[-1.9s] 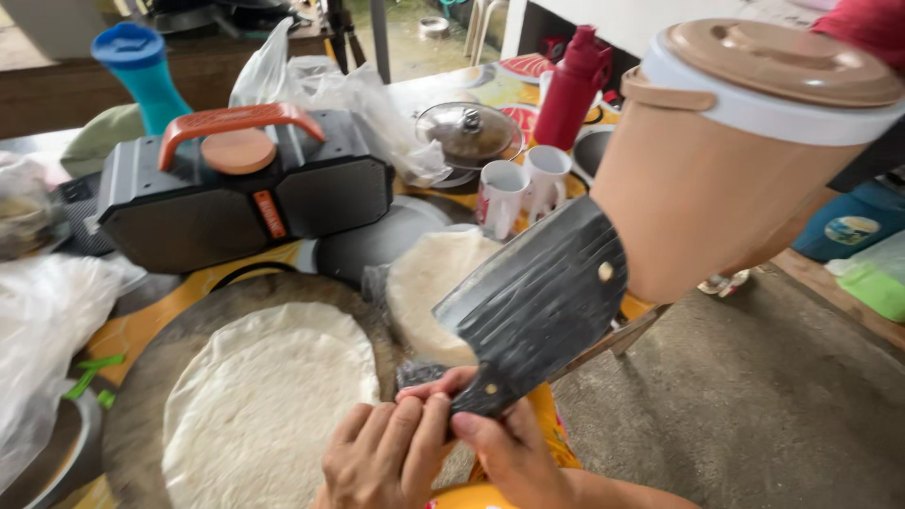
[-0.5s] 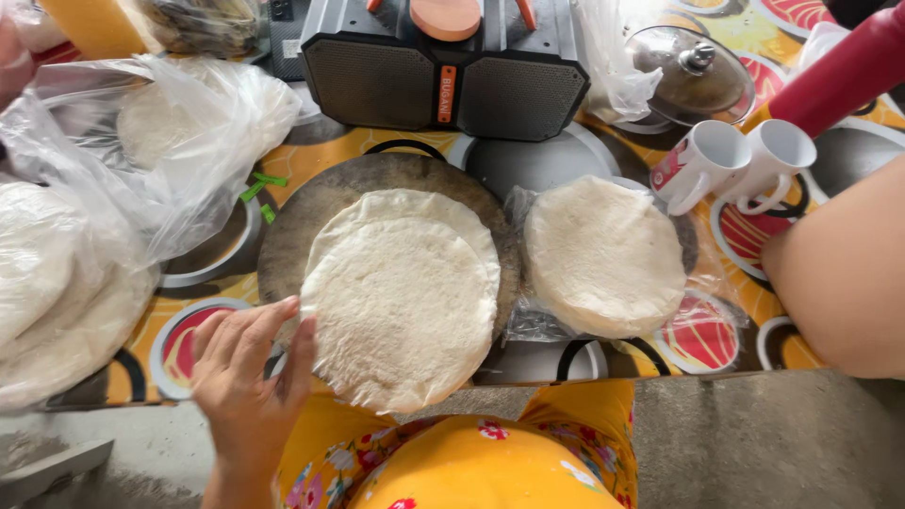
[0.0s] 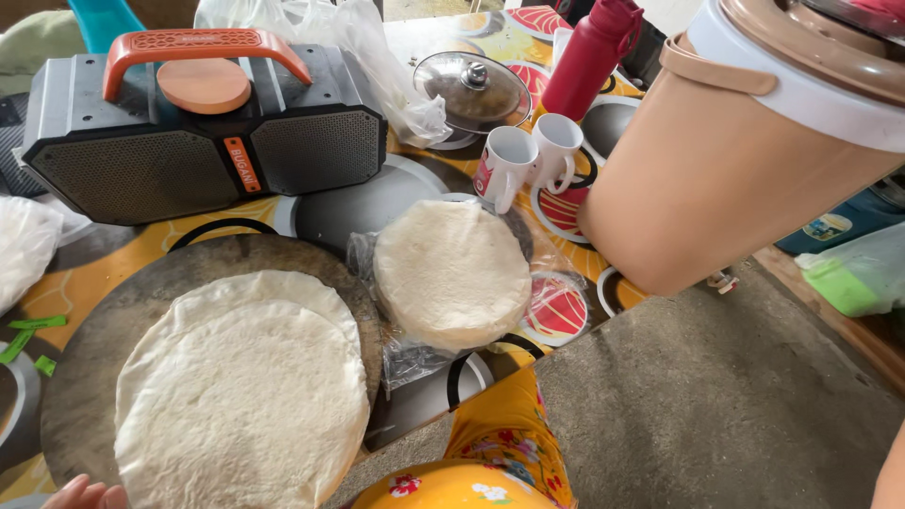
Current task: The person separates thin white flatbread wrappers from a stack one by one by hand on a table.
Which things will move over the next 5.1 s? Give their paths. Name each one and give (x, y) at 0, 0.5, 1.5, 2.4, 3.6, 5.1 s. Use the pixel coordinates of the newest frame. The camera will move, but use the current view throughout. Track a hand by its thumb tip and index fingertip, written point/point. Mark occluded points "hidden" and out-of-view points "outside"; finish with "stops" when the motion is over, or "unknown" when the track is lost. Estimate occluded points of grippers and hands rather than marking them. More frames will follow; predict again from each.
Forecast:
thin stack of round white wrappers: (240, 413) (240, 413) (243, 429) (256, 436) (301, 396) (294, 403)
right hand: (579, 205)/(608, 196) (552, 250)/(573, 228) (360, 438)/(366, 389) (373, 377)/(353, 378) (395, 420)/(381, 416) (390, 427)/(377, 427)

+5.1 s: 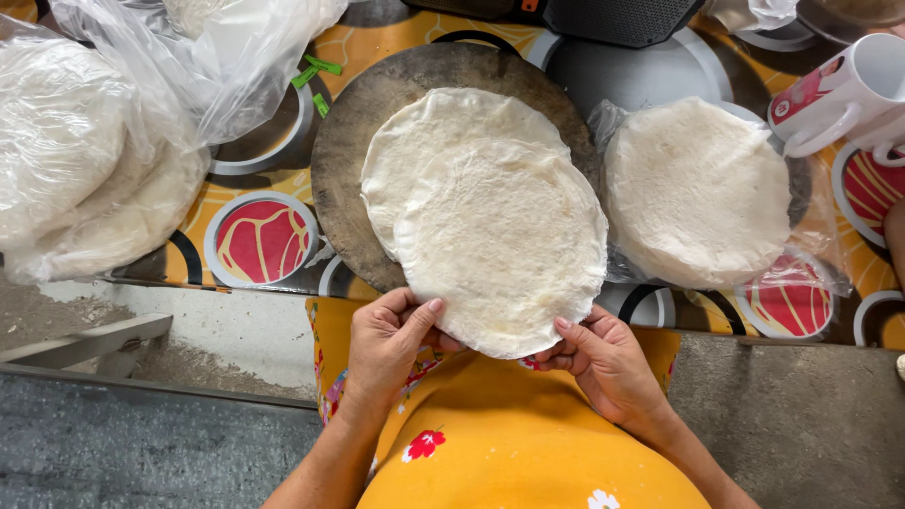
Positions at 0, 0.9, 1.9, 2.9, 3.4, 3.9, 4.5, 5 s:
thin stack of round white wrappers: (501, 249) (505, 244) (497, 246) (497, 249) (494, 255) (482, 253) (472, 247) (463, 137)
left hand: (436, 297)/(447, 296) (490, 365)/(502, 340) (569, 330)/(557, 302) (532, 287)/(525, 285) (564, 304)/(551, 281) (532, 282)/(535, 269) (478, 255)/(479, 252) (470, 189)/(476, 173)
right hand: (564, 321)/(549, 313) (576, 319)/(550, 320) (571, 324)/(557, 316) (566, 294)/(555, 287) (559, 303)/(547, 289) (561, 291)/(571, 265) (563, 271)/(558, 267) (563, 181)/(558, 164)

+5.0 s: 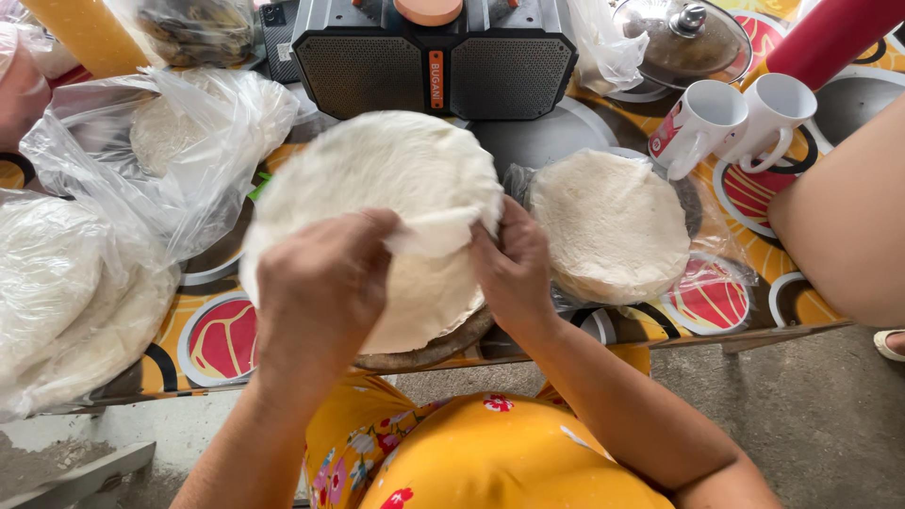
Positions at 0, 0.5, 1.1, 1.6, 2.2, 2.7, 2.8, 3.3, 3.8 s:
thin stack of round white wrappers: (375, 215) (410, 287) (409, 300) (408, 305) stops
left hand: (384, 255)/(386, 241) (417, 363)/(405, 360) (380, 363)/(379, 369) (363, 357)/(366, 358) (355, 359)/(365, 362) (357, 342)/(358, 342) (359, 343)/(360, 346) (365, 342)/(360, 351) (363, 345)/(352, 360)
right hand: (468, 234)/(462, 221) (420, 340)/(411, 306) (382, 337)/(380, 329) (380, 315)/(378, 306) (371, 297)/(371, 289) (354, 338)/(347, 307) (353, 330)/(348, 319) (370, 327)/(353, 309) (370, 321)/(352, 314)

